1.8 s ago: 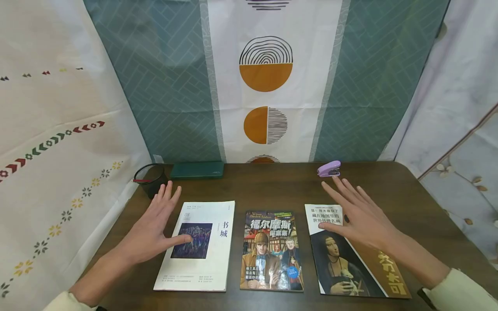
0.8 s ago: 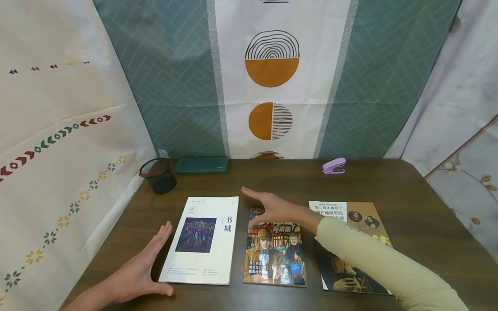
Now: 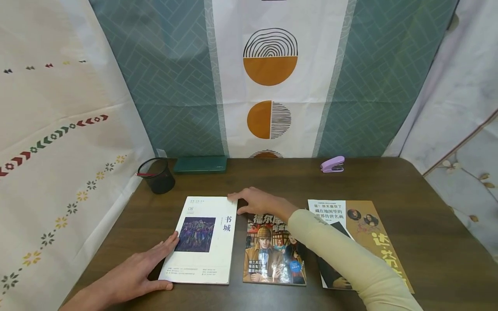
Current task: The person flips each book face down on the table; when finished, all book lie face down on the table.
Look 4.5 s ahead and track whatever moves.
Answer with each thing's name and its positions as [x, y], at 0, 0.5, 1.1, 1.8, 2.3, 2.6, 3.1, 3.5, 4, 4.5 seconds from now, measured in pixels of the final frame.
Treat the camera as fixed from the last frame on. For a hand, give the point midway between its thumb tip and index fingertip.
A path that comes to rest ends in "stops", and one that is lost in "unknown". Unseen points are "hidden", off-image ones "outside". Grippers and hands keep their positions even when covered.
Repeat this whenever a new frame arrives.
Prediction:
white and pale green magazine: [201, 237] [200, 236] [199, 217] [191, 192] [187, 184] [189, 186] [200, 203] [205, 208] [207, 213] [209, 216]
left hand: [175, 261] [174, 263] [161, 232] [144, 211] [136, 204] [141, 207] [160, 232] [170, 246] [175, 252] [176, 254]
right hand: [229, 206] [230, 206] [230, 202] [234, 189] [236, 172] [235, 163] [228, 160] [224, 161] [223, 166] [226, 173]

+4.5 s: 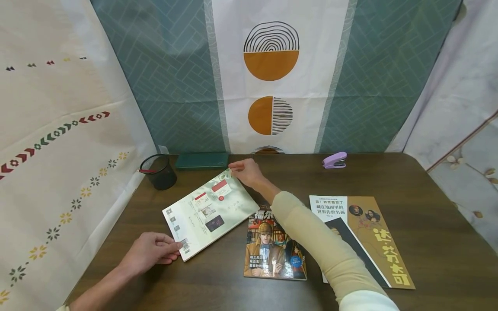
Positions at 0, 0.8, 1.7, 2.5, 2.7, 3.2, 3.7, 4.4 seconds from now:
white and pale green magazine: [211, 212] [212, 215] [213, 216] [209, 219] [210, 220] [209, 220] [208, 223] [209, 226]
left hand: [178, 250] [168, 213] [175, 220] [173, 229] [175, 232] [177, 237] [177, 243] [176, 251]
right hand: [227, 170] [232, 175] [243, 205] [242, 199] [241, 198] [239, 195] stops

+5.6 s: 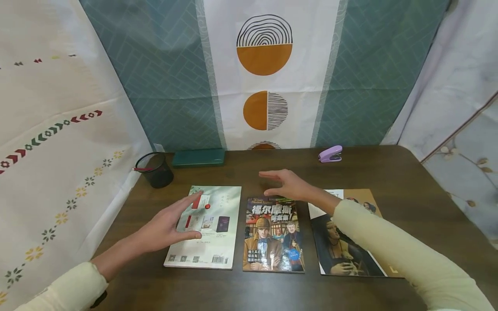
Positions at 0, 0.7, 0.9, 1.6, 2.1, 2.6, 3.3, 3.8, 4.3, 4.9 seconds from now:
gold and white Da Vinci art book: [354, 231] [354, 231] [354, 231] [354, 231] [355, 230] [355, 231] [356, 230] [363, 218] [369, 198] [358, 187]
left hand: [199, 215] [285, 223] [301, 232] [322, 250] [322, 251] [323, 254] [319, 250] [314, 226] [316, 205] [311, 191]
right hand: [260, 184] [329, 192] [343, 194] [363, 195] [362, 197] [363, 199] [369, 206] [372, 205] [382, 201] [386, 197]

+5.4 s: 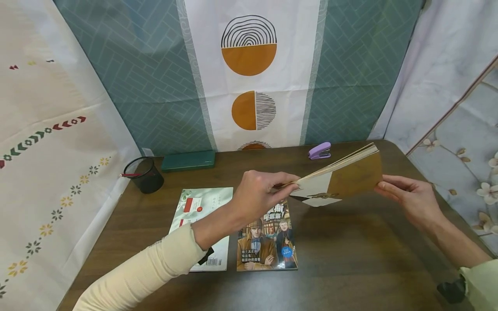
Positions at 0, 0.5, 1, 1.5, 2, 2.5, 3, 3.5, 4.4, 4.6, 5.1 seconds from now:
gold and white Da Vinci art book: [338, 180] [332, 174] [329, 178] [323, 194] [322, 205] [323, 213] [323, 217] stops
left hand: [296, 185] [287, 190] [289, 208] [298, 230] [309, 244] [316, 254] [318, 261] [321, 264] [282, 213] [281, 213] [283, 217]
right hand: [378, 181] [382, 165] [371, 144] [345, 144] [326, 153] [316, 162] [313, 169] [313, 172] [335, 195] [345, 203] [355, 211]

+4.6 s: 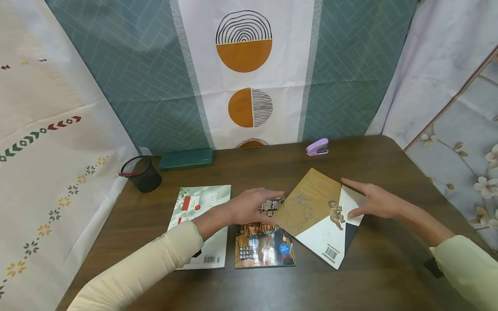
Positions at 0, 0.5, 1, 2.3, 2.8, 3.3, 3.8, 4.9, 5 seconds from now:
gold and white Da Vinci art book: [321, 216] [321, 216] [322, 216] [336, 221] stops
left hand: [279, 210] [280, 214] [283, 219] [302, 241] [305, 244] [306, 244] [306, 244] [240, 212] [237, 219]
right hand: [342, 198] [352, 206] [355, 205] [353, 195] [351, 194] [350, 194] [347, 193] [289, 194] [284, 195]

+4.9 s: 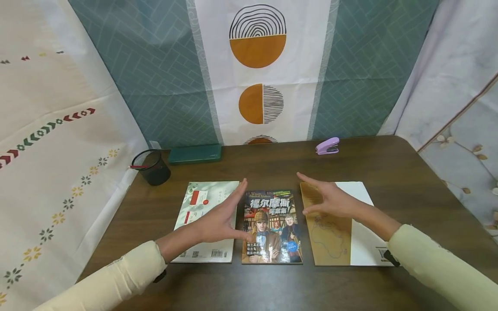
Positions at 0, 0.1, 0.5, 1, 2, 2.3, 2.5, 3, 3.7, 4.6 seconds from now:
Sherlock Holmes book with dark illustrated cover: [271, 225] [271, 225] [271, 225] [271, 225] [271, 227] [271, 225] [269, 221] [268, 209] [266, 205] [267, 193]
left hand: [249, 209] [246, 215] [244, 236] [247, 241] [250, 246] [249, 239] [244, 232] [239, 215] [236, 210] [231, 206]
right hand: [298, 192] [293, 193] [286, 197] [286, 200] [286, 202] [286, 203] [287, 204] [288, 201] [294, 197] [296, 194]

